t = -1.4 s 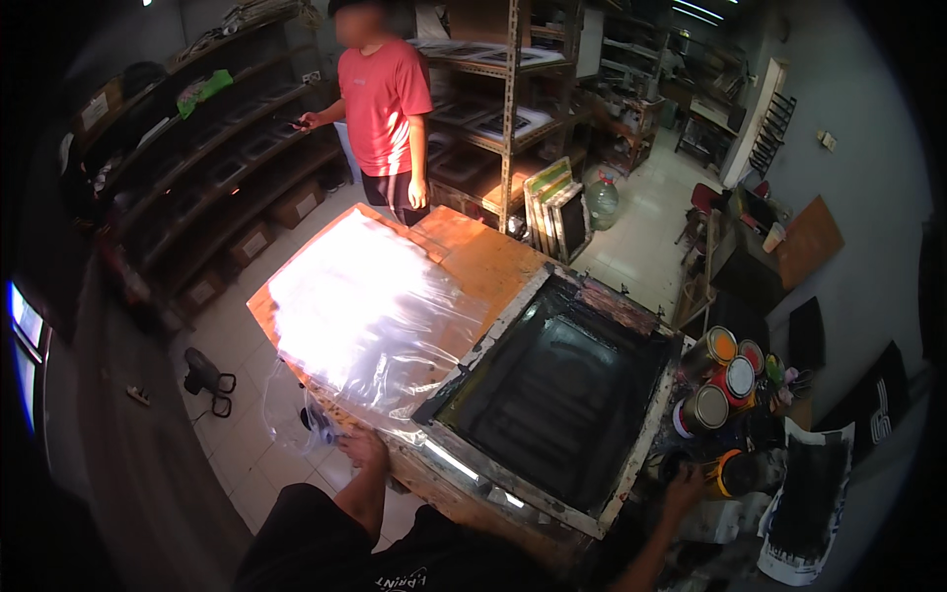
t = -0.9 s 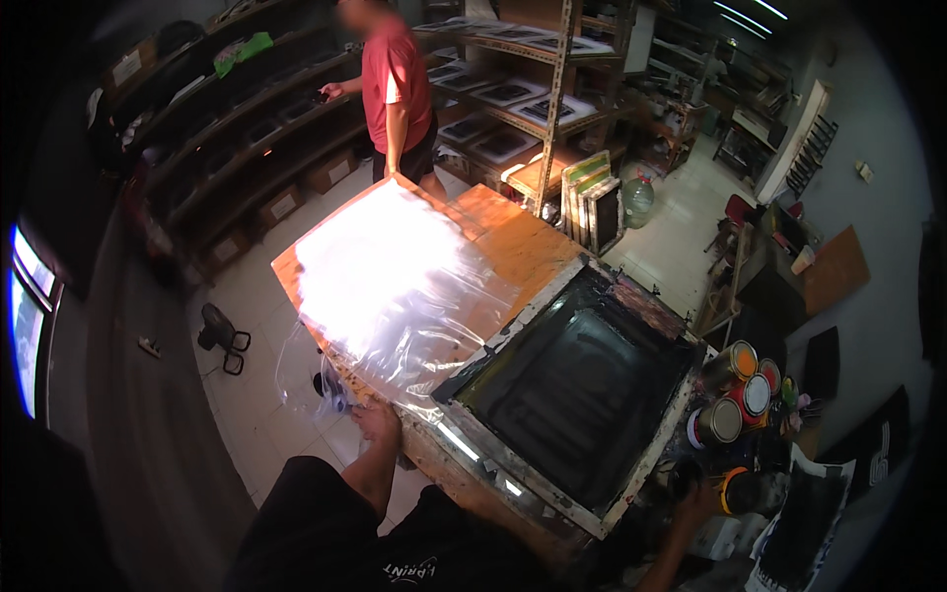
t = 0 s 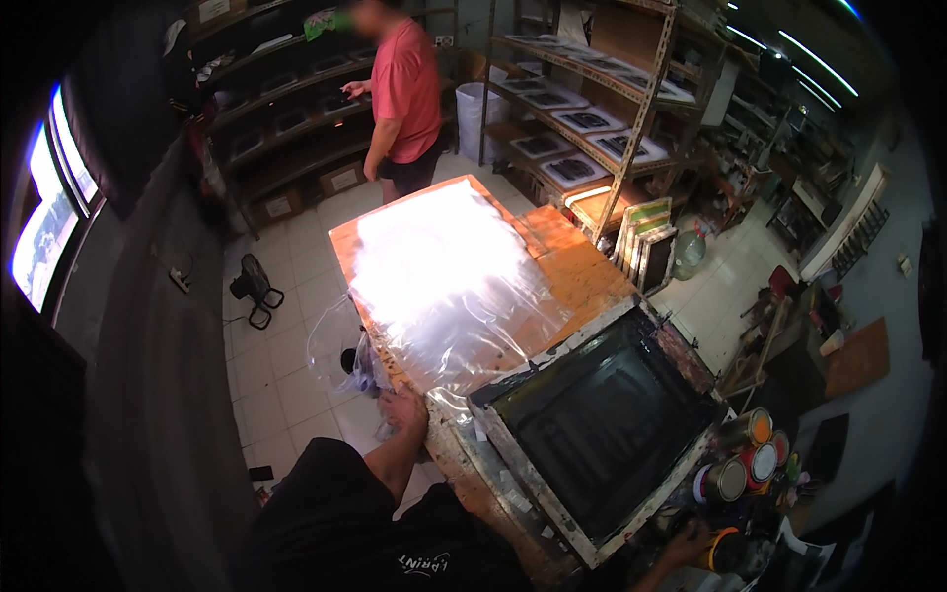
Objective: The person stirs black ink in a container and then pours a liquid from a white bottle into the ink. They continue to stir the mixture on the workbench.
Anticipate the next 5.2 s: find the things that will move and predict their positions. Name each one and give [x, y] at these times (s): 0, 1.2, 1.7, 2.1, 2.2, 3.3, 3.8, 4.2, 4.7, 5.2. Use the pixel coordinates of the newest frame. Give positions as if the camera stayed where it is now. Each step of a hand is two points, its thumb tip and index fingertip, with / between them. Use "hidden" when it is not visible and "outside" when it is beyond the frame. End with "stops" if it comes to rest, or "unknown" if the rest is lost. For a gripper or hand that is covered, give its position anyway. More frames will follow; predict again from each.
right hand: [693, 522]/[698, 522] [703, 521]/[705, 524] [700, 528]/[699, 532] [698, 532]/[700, 536] [703, 525]/[706, 529] [706, 527]/[715, 531] [699, 519]/[701, 523] [701, 523]/[705, 527] [702, 526]/[705, 530] [698, 547]/[702, 553]

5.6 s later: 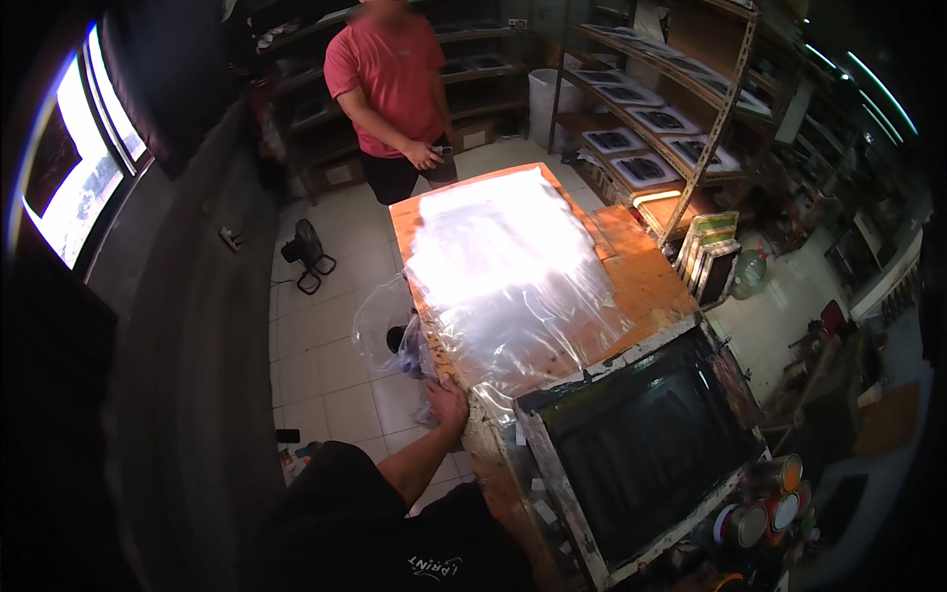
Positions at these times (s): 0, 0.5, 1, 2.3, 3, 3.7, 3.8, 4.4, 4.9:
left hand: [448, 377]/[432, 379] [441, 373]/[418, 376] [478, 311]/[456, 290] [496, 444]/[494, 418] [497, 447]/[497, 419] [562, 393]/[566, 344] [625, 358]/[637, 280] [501, 445]/[495, 442] [504, 444]/[492, 441]

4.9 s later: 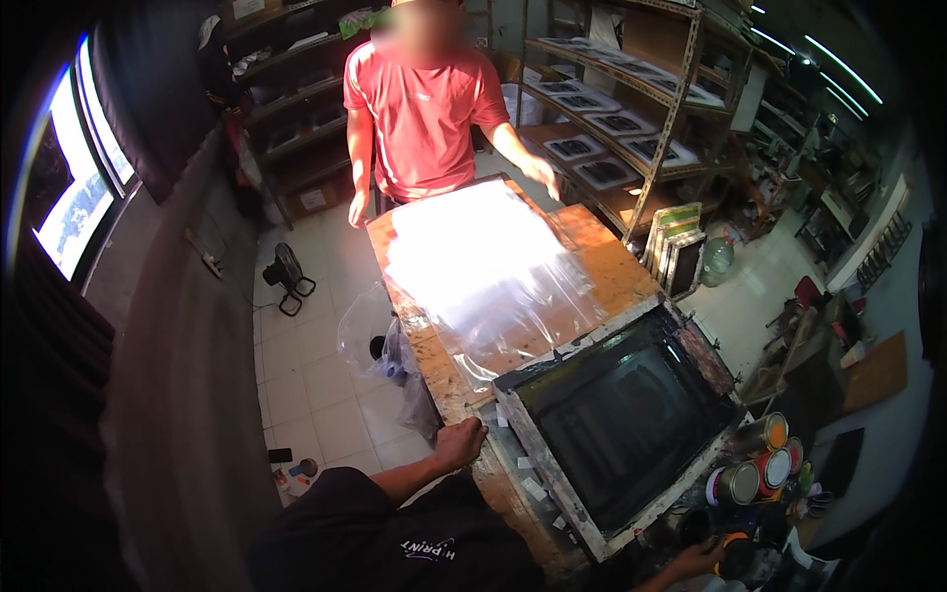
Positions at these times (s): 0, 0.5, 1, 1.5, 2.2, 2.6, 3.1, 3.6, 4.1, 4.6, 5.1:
left hand: [487, 430]/[475, 430] [490, 433]/[479, 428] [453, 397]/[457, 408] [440, 308]/[460, 309] [477, 406]/[490, 412] [468, 449]/[471, 445] [476, 417]/[474, 410] [481, 407]/[477, 391] [475, 398]/[470, 382] [474, 403]/[468, 388] [479, 407]/[475, 392]
right hand: [716, 539]/[725, 537] [722, 539]/[745, 542] [539, 422]/[545, 409] [515, 416]/[523, 411] [563, 541]/[577, 543] outside outside outside outside [691, 553]/[711, 556] [703, 517]/[706, 520]

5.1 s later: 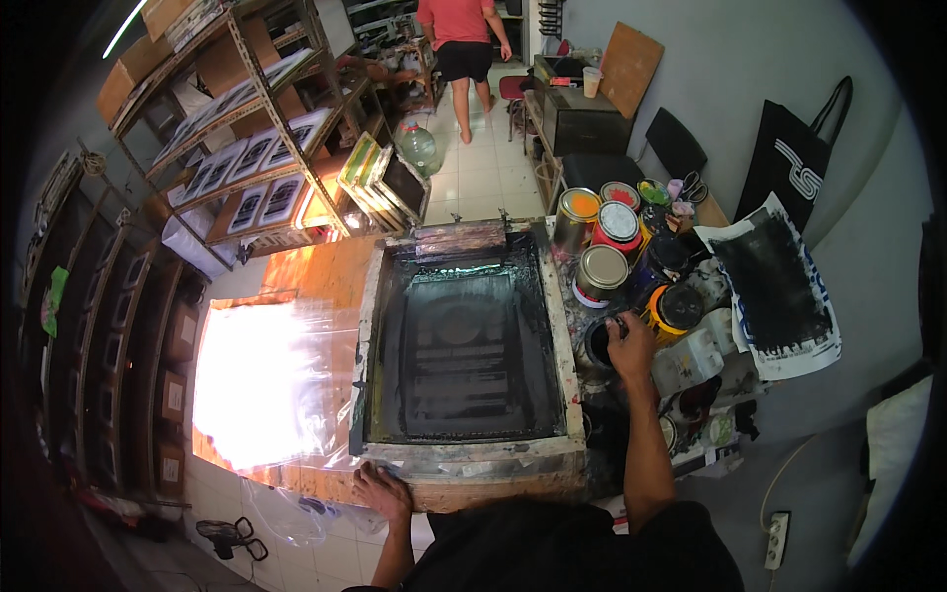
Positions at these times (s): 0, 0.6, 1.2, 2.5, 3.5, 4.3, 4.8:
thin ink-covered stirring stick: [616, 324] [614, 337] [615, 336] [612, 346] [620, 347] stops
right hand: [611, 323]/[617, 320] [619, 334]/[620, 332] [622, 330]/[623, 326] [615, 346]/[619, 346] [627, 343]/[632, 344] [620, 350]/[625, 352] [628, 347]/[632, 347]

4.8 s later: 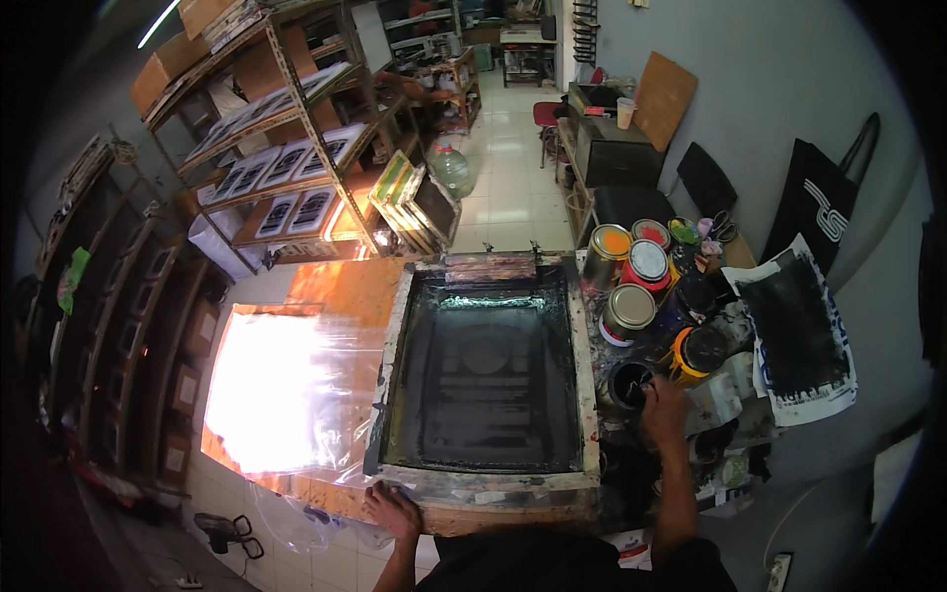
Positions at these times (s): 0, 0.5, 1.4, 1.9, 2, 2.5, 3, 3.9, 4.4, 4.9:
right hand: [651, 387]/[654, 387] [654, 384]/[657, 384] [651, 393]/[655, 391] [661, 382]/[665, 381] [657, 371]/[661, 370] [644, 373]/[647, 376] [640, 372]/[641, 369] [641, 385]/[643, 382] [639, 385]/[641, 383] [644, 371]/[648, 370]

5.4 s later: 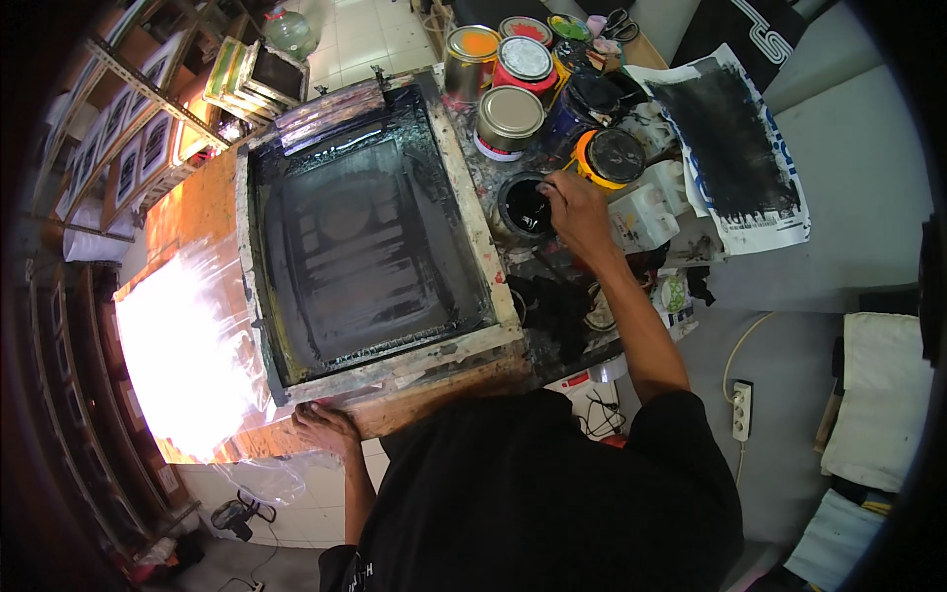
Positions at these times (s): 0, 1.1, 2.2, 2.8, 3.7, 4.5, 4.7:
open black ink container: [525, 207] [525, 207] [525, 207] [525, 207] [527, 212] [547, 200] [540, 194]
thin ink-covered stirring stick: [542, 195] hidden [547, 202] [536, 208] [563, 209] [573, 200] [561, 185]
left hand: [313, 404]/[299, 404] [319, 401]/[304, 402] [315, 404]/[300, 402] [320, 414]/[306, 409] [531, 258]/[486, 195] [543, 240]/[502, 184] [520, 265]/[481, 215]
right hand: [549, 187]/[551, 185] [552, 187]/[555, 189] [550, 198]/[560, 200] [547, 209]/[551, 206] [573, 217]/[573, 203] [581, 196]/[582, 190] [565, 184]/[567, 178]

